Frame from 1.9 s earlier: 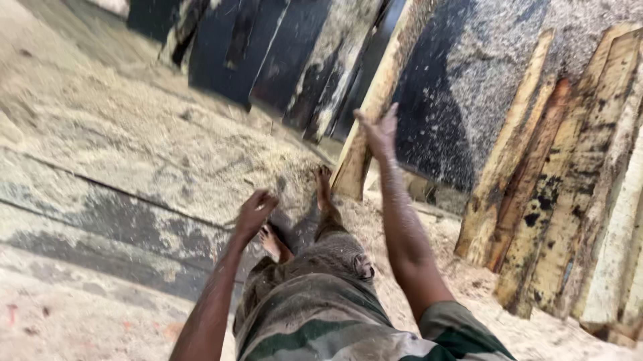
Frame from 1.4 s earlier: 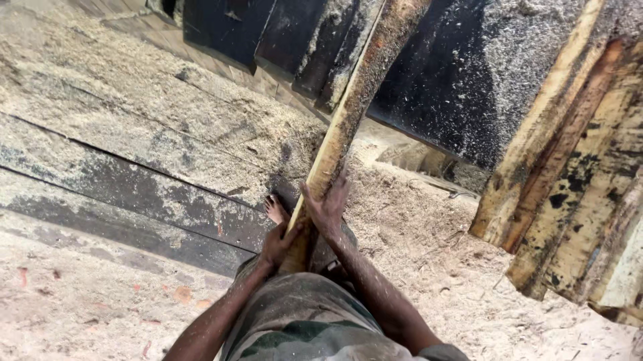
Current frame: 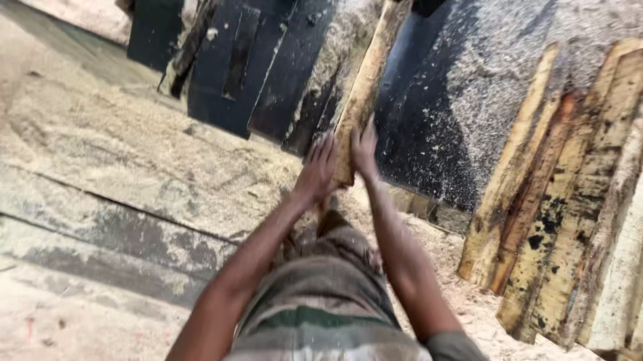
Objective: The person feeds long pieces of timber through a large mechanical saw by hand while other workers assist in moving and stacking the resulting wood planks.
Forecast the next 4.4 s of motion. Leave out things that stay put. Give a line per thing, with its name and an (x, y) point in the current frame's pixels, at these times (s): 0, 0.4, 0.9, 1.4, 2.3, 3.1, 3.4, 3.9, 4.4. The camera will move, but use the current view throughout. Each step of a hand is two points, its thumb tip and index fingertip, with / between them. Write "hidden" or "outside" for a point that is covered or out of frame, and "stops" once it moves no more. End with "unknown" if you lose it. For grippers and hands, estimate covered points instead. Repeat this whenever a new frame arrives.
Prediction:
pale timber slab with brown bark: (368, 85) (368, 82) (390, 31) (406, 25) (423, 67) (333, 158) (347, 128) (376, 74) (360, 84)
left hand: (347, 169)/(339, 126) (324, 162)/(332, 142) (354, 111)/(357, 86) (348, 115)/(342, 93) (264, 226)/(256, 216) (285, 258)/(277, 254) (304, 226)/(286, 226) (357, 165)/(338, 119) (349, 165)/(331, 118)
right hand: (353, 122)/(371, 109) (359, 142)/(367, 133) (386, 82)/(392, 73) (430, 8)/(435, 4) (434, 119)/(444, 114) (293, 203)/(323, 195) (304, 172)/(328, 154) (341, 122)/(364, 119) (343, 111)/(366, 104)

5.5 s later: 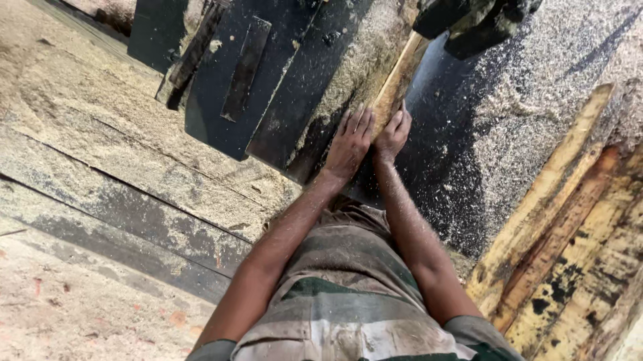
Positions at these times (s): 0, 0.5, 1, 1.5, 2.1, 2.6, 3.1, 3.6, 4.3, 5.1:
pale timber slab with brown bark: (402, 72) (412, 52) hidden hidden hidden hidden hidden hidden hidden hidden
yellow timber slab with a knot: (543, 201) (543, 201) (543, 201) (543, 201) (478, 256) (405, 224) (354, 248) (364, 207) (405, 131) (420, 96)
left hand: (364, 130)/(372, 107) (312, 221)/(323, 207) (240, 315)/(236, 313) (242, 284)/(236, 280) (366, 318)/(361, 298) (346, 293)/(334, 273) (295, 359)/(296, 339) (312, 304)/(302, 280) (363, 235)/(356, 201) (401, 157)/(385, 125)
right hand: (401, 110)/(402, 100) (448, 33)/(425, 48) (476, 146)/(514, 160) (428, 341)/(409, 336) (449, 352)/(439, 333) (382, 306)/(390, 284) (304, 320)/(348, 302) (317, 265)/(361, 250) (362, 176)/(402, 167) (407, 104)/(444, 94)

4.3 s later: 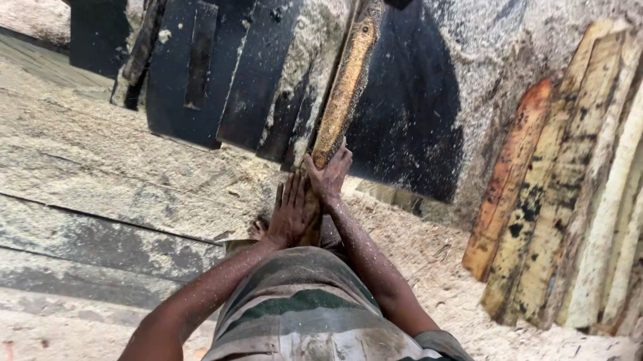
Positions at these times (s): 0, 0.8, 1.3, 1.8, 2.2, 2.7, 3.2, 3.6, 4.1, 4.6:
yellow timber slab with a knot: (340, 110) (349, 78) (352, 49) (355, 28) (376, 29) (367, 49) (357, 72) (349, 143) (305, 187) (309, 128)
left hand: (316, 212)/(302, 180) (334, 129)/(312, 103) (326, 106)/(314, 86) (334, 53)/(320, 36) (314, 97)/(304, 78) (222, 272)/(212, 272) (221, 297)/(210, 291) (281, 251)/(276, 240) (271, 289)/(271, 279) (290, 224)/(264, 189)
right hand: (307, 158)/(342, 143) (330, 81)/(363, 66) (343, 105)/(350, 90) (352, 57)/(359, 44) (378, 14)/(377, 18) outside (382, 134)/(393, 125) (322, 179)/(353, 162) (267, 235)/(300, 217) (277, 165)/(305, 154)

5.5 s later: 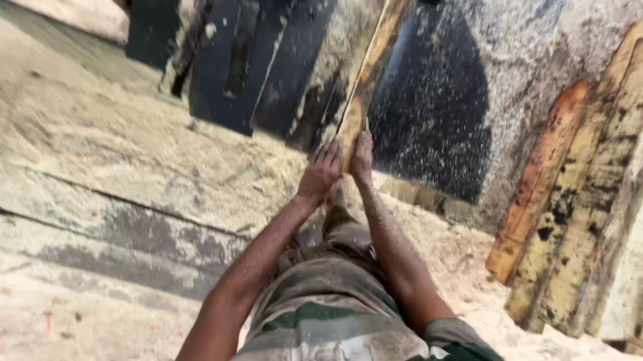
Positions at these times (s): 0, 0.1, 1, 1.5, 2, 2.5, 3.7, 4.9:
yellow timber slab with a knot: (369, 75) (369, 74) (367, 43) (372, 45) (372, 3) hidden (350, 174) (358, 95)
left hand: (338, 173)/(340, 145) (329, 162)/(338, 144) (337, 113)/(345, 87) (313, 187)/(314, 176) (268, 223)/(259, 219) (258, 240)/(253, 236) (317, 292)/(311, 284) (341, 171)/(331, 177)
right hand: (367, 134)/(364, 125) (364, 142)/(361, 130) (372, 84)/(370, 81) (394, 54)/(391, 49) outside (306, 125)/(318, 91) (312, 245)/(331, 226) (337, 121)/(350, 108)

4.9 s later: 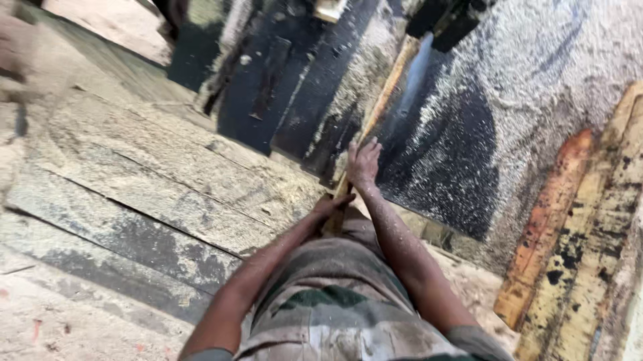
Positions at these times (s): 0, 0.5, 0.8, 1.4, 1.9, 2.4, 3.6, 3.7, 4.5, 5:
yellow timber slab with a knot: (371, 125) (359, 147) (365, 137) (383, 90) (390, 81) (397, 58) hidden hidden hidden hidden
rounded bark-covered timber slab: (615, 281) (615, 281) (615, 281) hidden hidden hidden outside outside (585, 297) (491, 180)
left hand: (354, 197)/(344, 204) (332, 232)/(331, 211) (335, 229)/(335, 208) (356, 180)/(354, 161) (362, 119)/(372, 98) (291, 230)/(287, 226) (360, 253)/(354, 246) (409, 270)/(400, 264) (371, 302)/(360, 281) (370, 274)/(357, 262)
right hand: (351, 150)/(363, 138) (345, 204)/(352, 192) (347, 203)/(351, 191) (366, 153)/(373, 141) (393, 103)/(394, 99) (416, 85)/(417, 80) (547, 352)/outside (538, 352)/outside (414, 252)/(457, 247) (392, 196)/(419, 198)

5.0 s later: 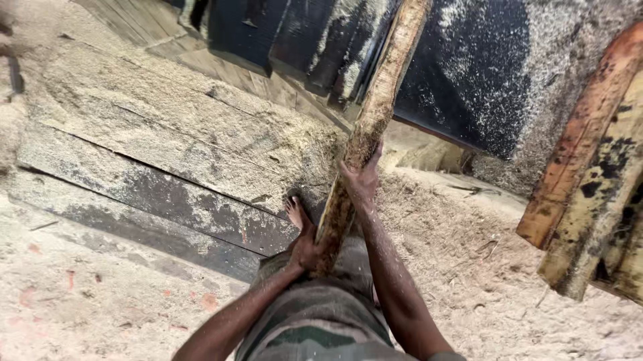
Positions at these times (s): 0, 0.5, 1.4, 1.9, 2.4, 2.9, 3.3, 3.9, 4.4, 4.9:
rounded bark-covered timber slab: (370, 130) (362, 97) (392, 5) (386, 15) outside outside outside outside (409, 45) (365, 114)
left hand: (328, 235)/(318, 223) (327, 189)/(317, 185) (374, 76)/(365, 47) (369, 113)/(365, 73) (364, 77)/(369, 57) (380, 19)/outside (322, 103)/(324, 93) (283, 210)/(277, 207) (310, 177)/(308, 175) (326, 216)/(333, 208)
right hand: (344, 154)/(379, 154) (332, 114)/(375, 97) (374, 17)/outside (394, 44)/(413, 38) (392, 44)/(402, 32) outside outside (327, 87)/(338, 51) (388, 72)/(433, 58) (329, 164)/(369, 145)

